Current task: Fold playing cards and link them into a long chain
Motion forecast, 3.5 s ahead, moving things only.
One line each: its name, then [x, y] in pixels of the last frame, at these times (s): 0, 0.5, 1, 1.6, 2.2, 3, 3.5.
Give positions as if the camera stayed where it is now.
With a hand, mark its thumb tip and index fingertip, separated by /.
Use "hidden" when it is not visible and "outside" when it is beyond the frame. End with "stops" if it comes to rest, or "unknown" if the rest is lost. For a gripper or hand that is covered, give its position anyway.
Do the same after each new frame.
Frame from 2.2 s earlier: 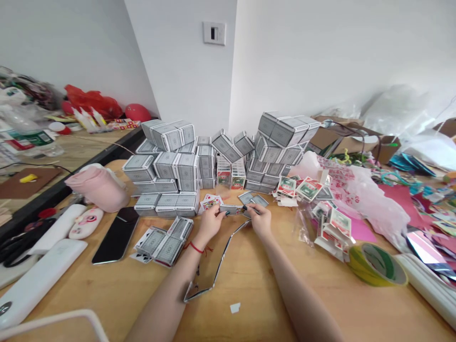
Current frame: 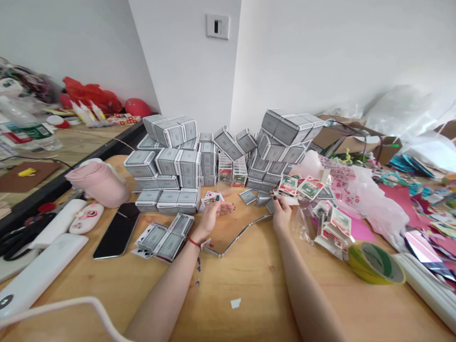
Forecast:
chain of folded playing cards: [246, 228] [244, 221] [245, 218] [240, 232] [240, 233] [243, 239] [250, 238]
left hand: [219, 200]/[232, 208] [203, 201]/[215, 201] [222, 207]/[214, 196] [217, 202]/[229, 203] [226, 215]/[234, 208] [230, 216]/[235, 213] [229, 213]/[232, 210]
right hand: [276, 200]/[272, 197] [292, 204]/[289, 200] [278, 203]/[275, 199] [256, 208]/[246, 202] unknown

